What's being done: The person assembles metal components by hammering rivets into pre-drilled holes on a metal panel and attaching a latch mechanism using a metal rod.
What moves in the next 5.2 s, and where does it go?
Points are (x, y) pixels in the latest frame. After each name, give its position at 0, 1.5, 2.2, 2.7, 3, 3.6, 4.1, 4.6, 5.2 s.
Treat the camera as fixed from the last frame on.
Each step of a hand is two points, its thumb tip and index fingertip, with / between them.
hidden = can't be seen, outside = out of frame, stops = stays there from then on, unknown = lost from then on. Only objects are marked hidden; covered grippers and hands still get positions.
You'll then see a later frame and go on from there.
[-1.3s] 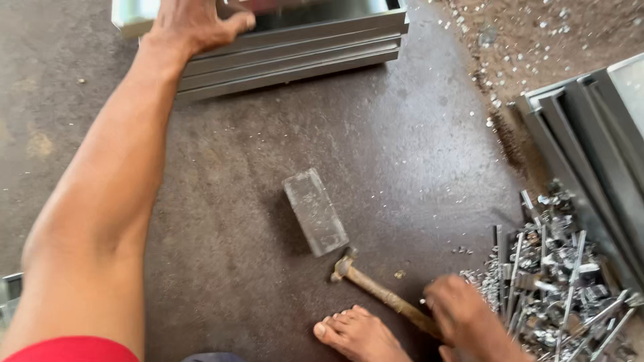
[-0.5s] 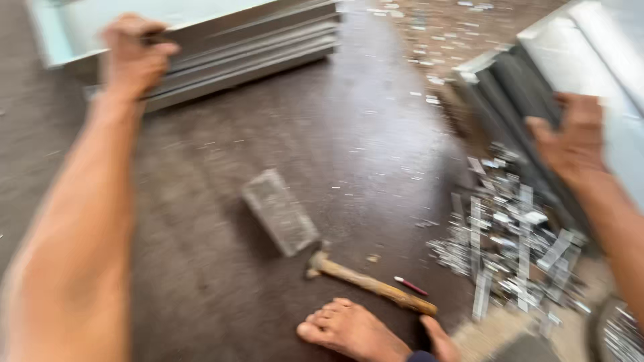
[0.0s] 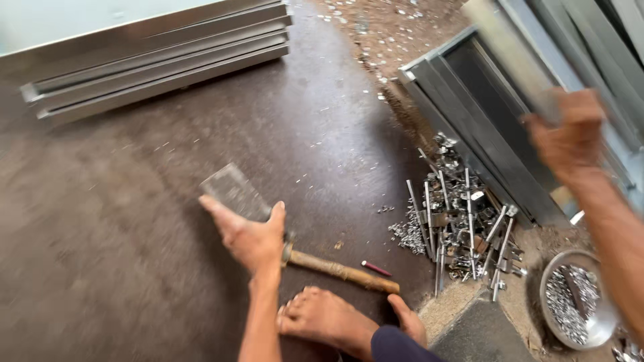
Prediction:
flat sheet metal panel with holes: (553, 90) (210, 240) (224, 223) (246, 218) stops
rectangular steel block: (238, 197) (255, 322) hidden hidden hidden hidden hidden hidden hidden
wooden-handled hammer: (337, 270) (337, 270) (337, 270) (337, 270) (337, 270) (377, 261) (449, 271) (439, 286) (475, 315)
left hand: (282, 200)/(195, 193) (146, 312)/(172, 284) (236, 313)/(221, 304) (359, 307)/(355, 302) (422, 277)/(414, 253) (366, 287)/(363, 275) (401, 254)/(405, 248) (406, 264)/(406, 257) (485, 274)/(479, 271)
right hand: (298, 324)/(283, 319) (267, 335)/(260, 265) (350, 230)/(352, 231) (447, 216)/(453, 206) (446, 226)/(442, 225) (428, 292)/(436, 279) (490, 331)/(480, 320) (482, 335)/(474, 326) (539, 293)/(540, 286)

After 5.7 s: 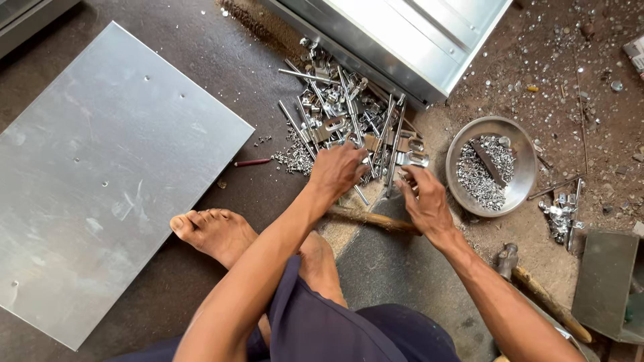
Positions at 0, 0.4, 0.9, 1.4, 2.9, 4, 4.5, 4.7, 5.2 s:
latch rod with hasp: hidden hidden (342, 94) (298, 149) (155, 186) (171, 230) (145, 196) (153, 213) (143, 227)
small metal guide bracket: hidden (345, 148) (151, 176) (114, 220) (129, 237) (165, 190) (153, 159) (142, 180) (132, 204)
small metal guide bracket: hidden hidden (145, 178) (76, 224) (76, 224) (146, 253) (118, 219) (143, 234) (142, 243)
small metal latch catch: hidden hidden (140, 180) (63, 220) (63, 220) (72, 226) (113, 248) hidden hidden
left hand: (364, 165)/(360, 157) (347, 145)/(349, 156) (172, 166)/(159, 162) (279, 178)/(251, 139) (121, 242)/(94, 233) (117, 216)/(105, 206) (148, 247)/(143, 236) (124, 271)/(106, 263) (148, 252)/(136, 246)
right hand: (396, 182)/(400, 168) (381, 156)/(383, 149) (347, 112)/(357, 109) (312, 122)/(320, 130) (170, 211)/(175, 218) (194, 218)/(196, 231) (166, 204)/(161, 199) (171, 203)/(172, 197) (176, 213)/(148, 214)

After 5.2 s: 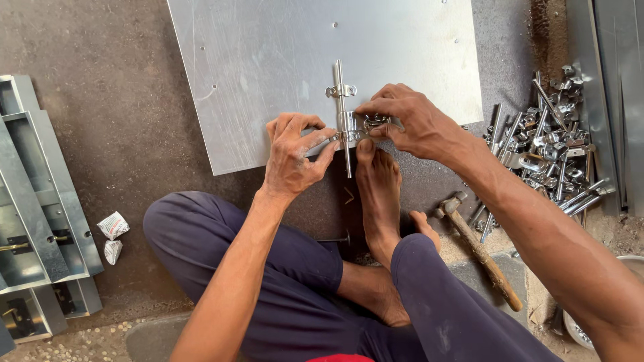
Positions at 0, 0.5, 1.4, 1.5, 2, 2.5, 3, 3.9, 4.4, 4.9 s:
short red pencil: (447, 135) (447, 135) (447, 135) (436, 140) (357, 131) (345, 137) (326, 141) (338, 74) (321, 79) (382, 103)
latch rod with hasp: (346, 122) (343, 120) (341, 123) (340, 121) (340, 120) (338, 120) (335, 118) (337, 121) stops
small metal guide bracket: (341, 92) (337, 90) (330, 77) (329, 74) (329, 74) (327, 76) (327, 76) (328, 79) stops
small metal guide bracket: (344, 137) (342, 137) (339, 140) (339, 137) (338, 136) (334, 138) (331, 139) (336, 140) (336, 142) (332, 143)
left hand: (334, 146)/(333, 135) (332, 101)/(322, 92) (341, 131)/(316, 57) (340, 131)/(318, 58) (341, 129)/(324, 63) (341, 129)/(324, 63) (340, 127)/(323, 64) (340, 131)/(327, 66) (341, 132)/(319, 64) (339, 130)/(310, 72)
right hand: (378, 132)/(356, 114) (379, 129)/(355, 115) (447, 157)/(448, 147) (447, 156)/(446, 144) (366, 136)/(366, 125) (355, 140)/(353, 128) (337, 146)/(333, 135) (343, 73)/(342, 68) (327, 82)/(323, 74) (388, 99)/(383, 99)

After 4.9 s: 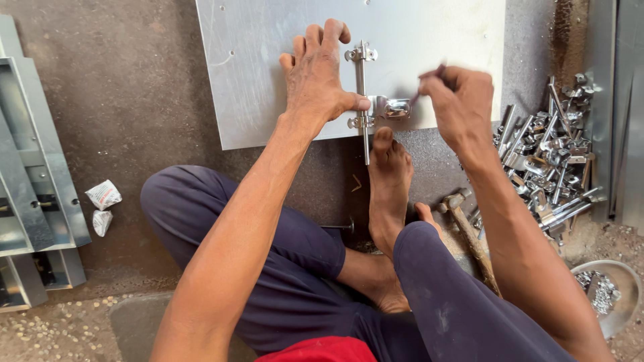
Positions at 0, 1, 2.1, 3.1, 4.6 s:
wooden-handled hammer: (471, 239) hidden hidden hidden (475, 224)
short red pencil: (428, 84) (427, 114) (421, 101) (440, 161) (440, 161)
latch rod with hasp: (364, 103) (361, 97) (367, 95) (355, 176) (362, 168)
flat-headed steel punch: (339, 226) (339, 226) (339, 226) (339, 226) (332, 211)
small metal guide bracket: (361, 54) (359, 47) (360, 46) (360, 155) (360, 155)
small metal guide bracket: (361, 123) hidden hidden hidden (309, 171)
small metal latch catch: hidden (395, 104) (397, 105) (448, 139) (448, 139)
left hand: (368, 109)/(348, 41) (392, 115)/(394, 90) (392, 116)/(395, 90) (338, 161)/(329, 144) (336, 216)/(336, 211)
right hand: (428, 82)/(422, 81) (423, 114)/(425, 106) (417, 107)/(418, 96) (456, 156)/(470, 140) (476, 241)/(495, 228)

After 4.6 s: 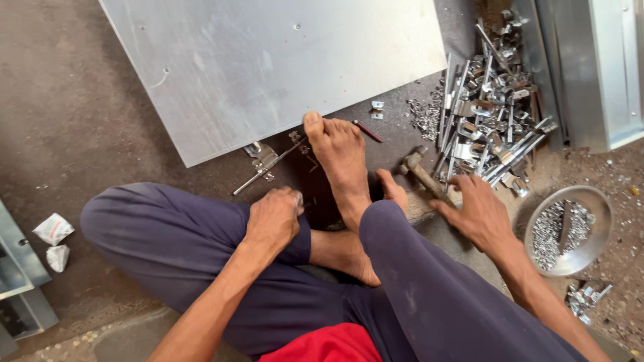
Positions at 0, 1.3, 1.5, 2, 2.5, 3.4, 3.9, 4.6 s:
wooden-handled hammer: (431, 184) (403, 146) (419, 138) (469, 130) (416, 140) (404, 119) (398, 118) (476, 99)
flat-headed steel punch: (299, 203) (312, 89) (316, 91) (309, 85) (314, 87) (328, 79) (326, 35) (349, 62)
left hand: (300, 207)/(299, 202) (317, 95)/(317, 83) (319, 97)/(319, 84) (316, 91)/(315, 81) (318, 95)/(320, 82) (337, 87)/(339, 77) (344, 49)/(348, 36) (355, 70)/(358, 60)
right hand: (435, 200)/(450, 184) (428, 191)/(428, 163) (436, 194)/(435, 172) (469, 188)/(467, 169) (425, 186)/(424, 161) (435, 183)/(431, 169) (421, 168)/(423, 149) (467, 168)/(467, 144)

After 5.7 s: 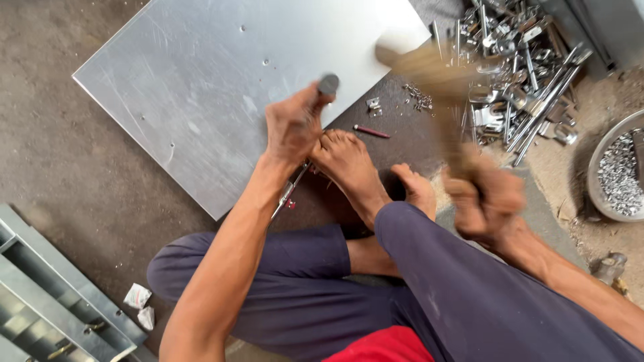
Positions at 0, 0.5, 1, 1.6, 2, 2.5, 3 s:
flat sheet metal panel with holes: (250, 78) (233, 84) (242, 97) stops
wooden-handled hammer: (448, 111) (424, 6) (305, 117) (300, 121) (426, 48) (308, 88) (453, 41)
flat-headed steel punch: (327, 88) (118, 175) (188, 91) (199, 84) (233, 86) (225, 82) (250, 67)
left hand: (328, 98)/(326, 86) (119, 175)/(112, 171) (197, 94)/(197, 88) (215, 88)/(212, 80) (243, 93)/(236, 86) (237, 82)/(235, 75) (256, 75)/(251, 69)
right hand: (446, 172)/(442, 159) (382, 56)/(407, 31) (339, 160)/(336, 136) (332, 158)/(330, 140) (372, 132)/(365, 119) (349, 145)/(351, 133) (366, 129)/(364, 122)

